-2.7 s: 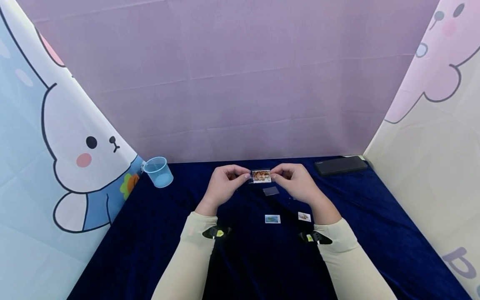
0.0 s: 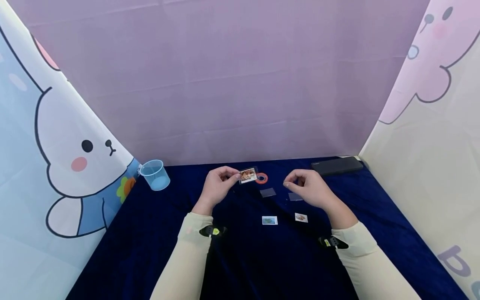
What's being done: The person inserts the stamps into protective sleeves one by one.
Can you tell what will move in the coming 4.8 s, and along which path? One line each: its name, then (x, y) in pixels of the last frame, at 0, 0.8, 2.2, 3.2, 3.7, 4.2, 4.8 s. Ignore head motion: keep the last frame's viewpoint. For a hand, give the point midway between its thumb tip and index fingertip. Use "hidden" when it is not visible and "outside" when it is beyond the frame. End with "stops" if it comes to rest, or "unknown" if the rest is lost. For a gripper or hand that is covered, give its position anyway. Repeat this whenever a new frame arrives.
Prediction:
orange-brown picture stamp in clear sleeve: (248, 175) (240, 183) (241, 193) stops
blue-green stamp: (269, 220) (269, 220) (268, 220) (270, 222) (268, 222) (278, 203) (293, 182)
left hand: (239, 175) (232, 182) (233, 192) (234, 191) (235, 190) (243, 190) (255, 190)
right hand: (282, 184) (275, 203) (269, 220) (272, 223) (273, 223) (278, 202) (294, 182)

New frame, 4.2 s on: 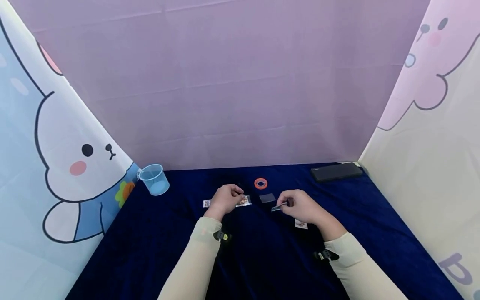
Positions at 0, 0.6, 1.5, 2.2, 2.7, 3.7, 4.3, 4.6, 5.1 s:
blue-green stamp: (277, 208) (293, 187) (314, 175) (326, 171) (329, 170) (325, 171) (315, 173) (305, 170) (289, 176)
clear plastic sleeve: (267, 197) (267, 197) (269, 198) (270, 198) (271, 200) (262, 183) (257, 179) stops
left hand: (242, 195) (255, 195) (264, 196) (267, 198) (267, 199) (260, 185) (253, 181) (250, 178) (250, 179)
right hand: (278, 207) (294, 187) (316, 176) (328, 171) (331, 171) (328, 169) (317, 170) (307, 167) (291, 173)

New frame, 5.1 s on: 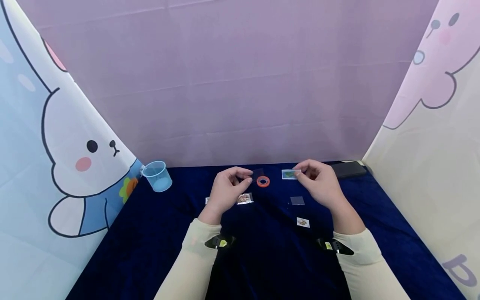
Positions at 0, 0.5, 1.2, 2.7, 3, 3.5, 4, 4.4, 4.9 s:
blue-green stamp: (290, 174) (281, 177) (281, 177) (276, 182) (276, 183) (278, 184) (275, 186) (275, 181) (273, 182)
clear plastic sleeve: (257, 174) (257, 176) (257, 176) (261, 184) (261, 184) (262, 186) (263, 185) (264, 181) (265, 181)
left hand: (251, 177) (251, 181) (253, 179) (256, 186) (256, 187) (258, 188) (259, 189) (258, 183) (257, 182)
right hand: (293, 172) (285, 174) (285, 174) (280, 181) stops

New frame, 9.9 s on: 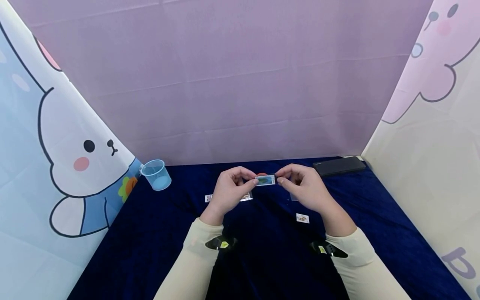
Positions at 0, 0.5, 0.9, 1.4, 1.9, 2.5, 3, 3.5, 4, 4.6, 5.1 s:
blue-green stamp: (265, 180) (262, 180) (262, 184) (266, 187) (268, 191) (273, 193) stops
white stamp with orange figure: (302, 218) (302, 218) (302, 218) (302, 218) (302, 218) (302, 218) (303, 218) (305, 217) (319, 206) (328, 200) (327, 200)
clear plastic sleeve: (265, 180) (262, 180) (262, 184) (266, 187) (268, 191) (273, 193) stops
left hand: (255, 179) (255, 180) (255, 184) (260, 186) (262, 189) (267, 192) (266, 193) (270, 192) (278, 193) (290, 197) (294, 199)
right hand: (276, 179) (281, 176) (298, 189) (308, 206) (305, 212) (305, 216) (303, 219) (308, 218) (322, 208) (330, 202) (330, 202)

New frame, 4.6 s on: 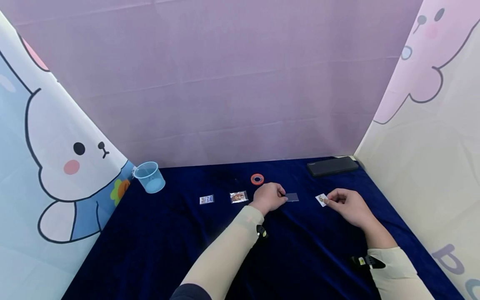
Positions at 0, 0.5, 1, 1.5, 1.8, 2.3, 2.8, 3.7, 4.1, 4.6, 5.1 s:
white stamp with orange figure: (323, 200) (322, 200) (321, 201) (323, 199) (324, 199) (323, 199) (320, 191) (290, 174) (286, 179) (282, 183) (281, 184)
clear plastic sleeve: (292, 197) (293, 197) (293, 197) (292, 200) (291, 196) (285, 187) (280, 188) (266, 180) (264, 182) stops
left hand: (285, 197) (289, 199) (290, 198) (289, 197) (287, 193) (284, 186) (278, 187) (264, 182) (259, 184) stops
right hand: (325, 202) (324, 202) (323, 202) (325, 201) (325, 200) (323, 198) (321, 189) (292, 173) (288, 177) (284, 181) (283, 183)

